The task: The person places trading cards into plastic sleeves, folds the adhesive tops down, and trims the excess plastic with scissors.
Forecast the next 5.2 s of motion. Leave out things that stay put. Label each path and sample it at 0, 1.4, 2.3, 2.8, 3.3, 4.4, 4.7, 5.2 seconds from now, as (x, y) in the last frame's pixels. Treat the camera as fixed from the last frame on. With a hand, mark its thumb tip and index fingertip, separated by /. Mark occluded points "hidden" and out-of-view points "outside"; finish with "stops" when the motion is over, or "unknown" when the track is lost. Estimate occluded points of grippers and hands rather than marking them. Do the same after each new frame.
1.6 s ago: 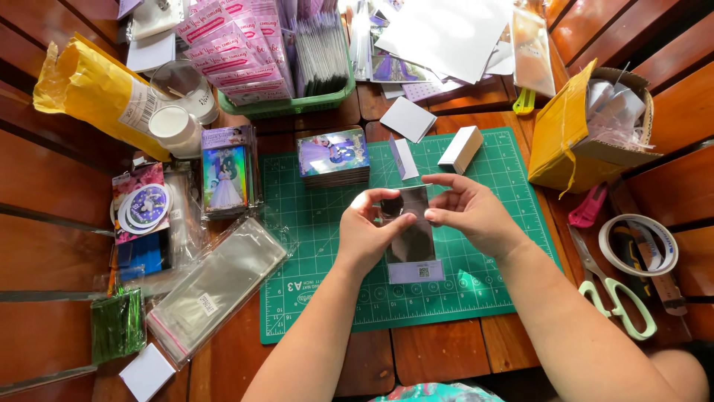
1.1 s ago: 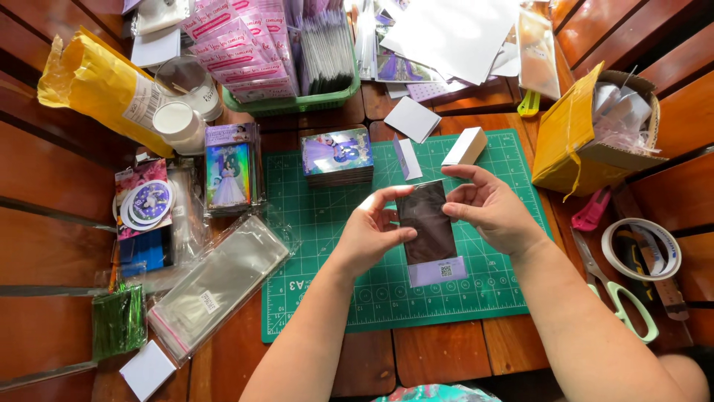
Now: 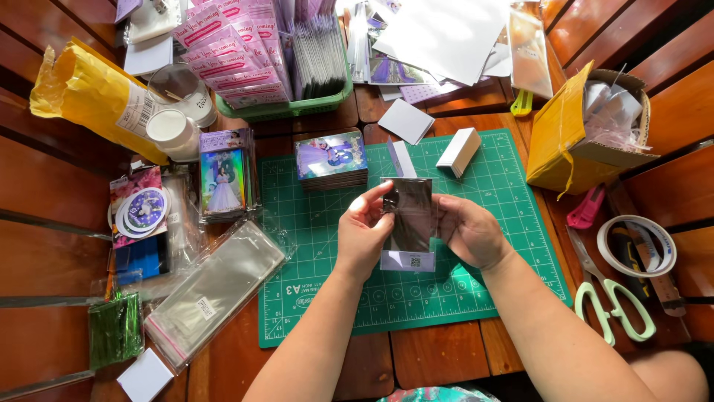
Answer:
sleeved holographic card with purple header: (407, 224) (409, 220) (411, 221) (409, 222) (408, 219) (409, 227) (405, 229) (402, 240)
left hand: (396, 216)/(391, 180) (396, 216)/(388, 178) (397, 219)/(393, 181) (397, 219)/(393, 181) (393, 215)/(384, 177) (406, 213)/(376, 181) (407, 210)/(403, 207) (390, 198)/(396, 200)
right hand: (441, 196)/(414, 197) (433, 202)/(433, 199) (435, 198)/(432, 200) (435, 196)/(432, 198) (433, 202)/(431, 204) (415, 200)/(417, 197) (412, 211)/(416, 200) (413, 204)/(416, 195)

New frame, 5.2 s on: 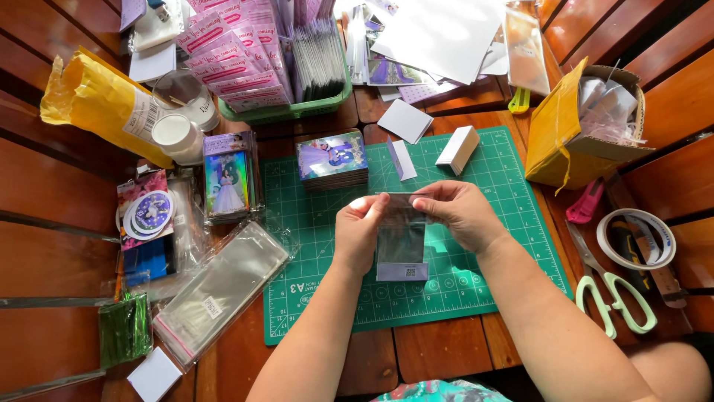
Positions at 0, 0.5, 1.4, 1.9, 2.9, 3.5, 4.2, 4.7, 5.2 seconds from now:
sleeved holographic card with purple header: (402, 237) (426, 193) (413, 234) (415, 232) (416, 234) (228, 163) (218, 153) stops
left hand: (389, 195)/(395, 198) (369, 182)/(406, 213) (406, 213)/(412, 213) (410, 217)/(410, 211) (409, 243)/(408, 239) (215, 170)/(197, 148) (263, 159)/(235, 128) (261, 164)/(235, 131) (262, 165)/(227, 124)
right hand: (411, 201)/(414, 192) (444, 212)/(454, 196) (426, 228)/(433, 223) (430, 237)/(433, 231) (430, 231)/(437, 240) (432, 233)/(431, 225) (430, 229)/(429, 229) stops

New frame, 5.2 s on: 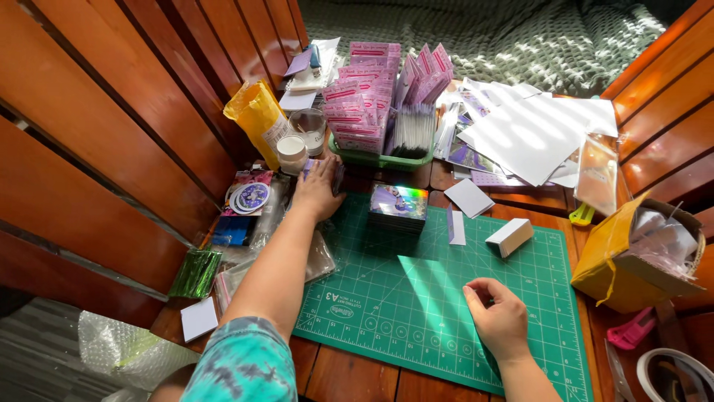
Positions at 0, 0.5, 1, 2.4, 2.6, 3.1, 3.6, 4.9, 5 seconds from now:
sleeved holographic card with purple header: (320, 174) (311, 192) (311, 192) (311, 192) (311, 192) (311, 192) (311, 192) (319, 184) (318, 183)
scissors with pale green handles: (623, 395) (623, 395) (623, 395) (623, 395) (623, 395) (623, 395) (623, 395) outside outside
left hand: (345, 193)/(333, 156) (289, 175)/(292, 173) (321, 304)/(323, 296) (331, 336)/(332, 329) (331, 335)/(332, 328) (332, 335)/(332, 328) (332, 325)/(333, 322) (330, 191)/(292, 172) (329, 192)/(289, 171)
right hand: (467, 290)/(466, 292) (468, 290)/(467, 293) (467, 290)/(467, 292) (467, 293)/(467, 293) (467, 293)/(467, 293) (468, 293)/(467, 293) (467, 293)/(466, 293) outside outside

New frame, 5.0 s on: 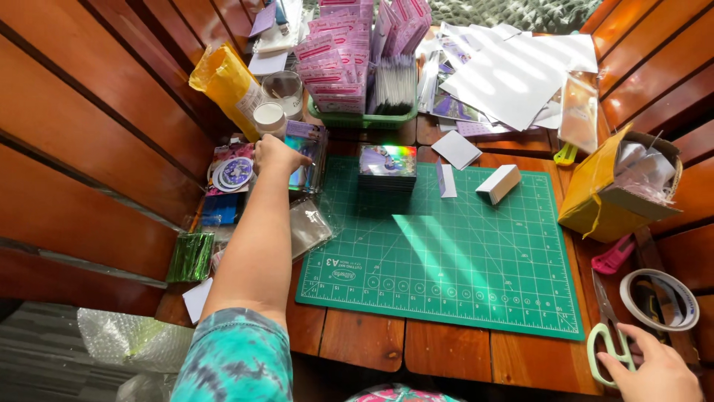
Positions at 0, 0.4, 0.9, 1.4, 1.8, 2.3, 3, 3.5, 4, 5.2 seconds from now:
sleeved holographic card with purple header: (300, 150) (303, 153) (309, 147) (335, 164) (363, 201) (373, 215) (383, 229) (385, 235) stops
scissors with pale green handles: (609, 326) (619, 342) (623, 346) (565, 318) (524, 321) stops
left hand: (312, 158)/(267, 141) (317, 157)/(276, 139) (317, 158)/(283, 134) (330, 152)/(338, 140) (361, 173)/(369, 174) (378, 186)/(383, 192) (384, 200)/(386, 203) (399, 223)/(392, 209) (395, 223)/(392, 210) (410, 242)/(406, 211)
right hand: (600, 355)/(620, 328) (625, 377)/(625, 339) (632, 389)/(633, 342) (557, 351)/(560, 312) (518, 345)/(522, 311) (514, 344)/(519, 314) stops

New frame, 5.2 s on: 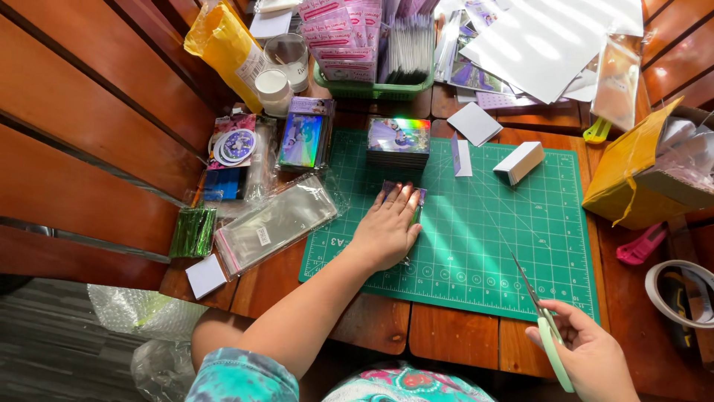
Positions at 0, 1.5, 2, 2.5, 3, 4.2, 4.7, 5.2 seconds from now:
sleeved holographic card with purple header: (398, 221) (416, 232) (423, 235) (425, 235) (425, 234) (414, 222) stops
scissors with pale green handles: (542, 315) (497, 282) (487, 263) (489, 263) (489, 262) (537, 269) stops
left hand: (421, 224)/(419, 191) (431, 218)/(430, 210) (440, 223)/(439, 213) (440, 221)/(441, 215) (441, 219)/(441, 215) (445, 227)/(428, 187) (449, 233)/(429, 190) (450, 233)/(429, 190)
right hand: (529, 333)/(535, 306) (479, 310)/(486, 265) (468, 296)/(480, 241) (472, 295)/(484, 243) (472, 293)/(485, 241) (515, 283)/(545, 254) (510, 287)/(548, 255) (510, 287)/(548, 257)

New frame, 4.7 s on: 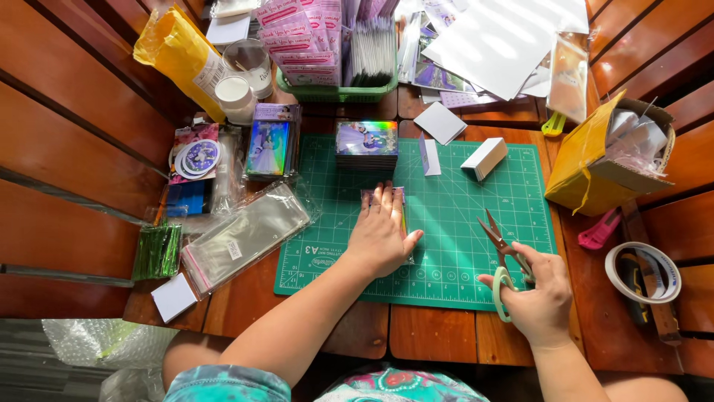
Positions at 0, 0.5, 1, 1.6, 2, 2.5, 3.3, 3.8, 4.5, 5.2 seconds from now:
sleeved holographic card with purple header: (387, 223) (387, 224) (387, 224) (387, 225) (387, 224) (388, 229) (388, 233) (386, 228) (400, 214) (404, 225)
scissors with pale green handles: (505, 261) (506, 262) (504, 262) (503, 263) (502, 262) (501, 263) (488, 246) (511, 250) (477, 254) (457, 254)
left hand: (421, 231)/(400, 190) (422, 230)/(399, 189) (422, 230)/(399, 189) (423, 231)/(399, 189) (423, 231)/(400, 189) (402, 217)/(387, 192) (455, 210)/(451, 212) (382, 229)/(365, 189) (406, 209)/(408, 187) (420, 221)/(419, 197)
right hand: (482, 279)/(515, 245) (482, 279)/(516, 247) (482, 279)/(515, 247) (482, 278)/(514, 248) (482, 278)/(513, 248) (483, 277)/(513, 247) (485, 267)/(497, 229) (494, 272)/(524, 237) (457, 284)/(477, 238) (442, 288)/(453, 239)

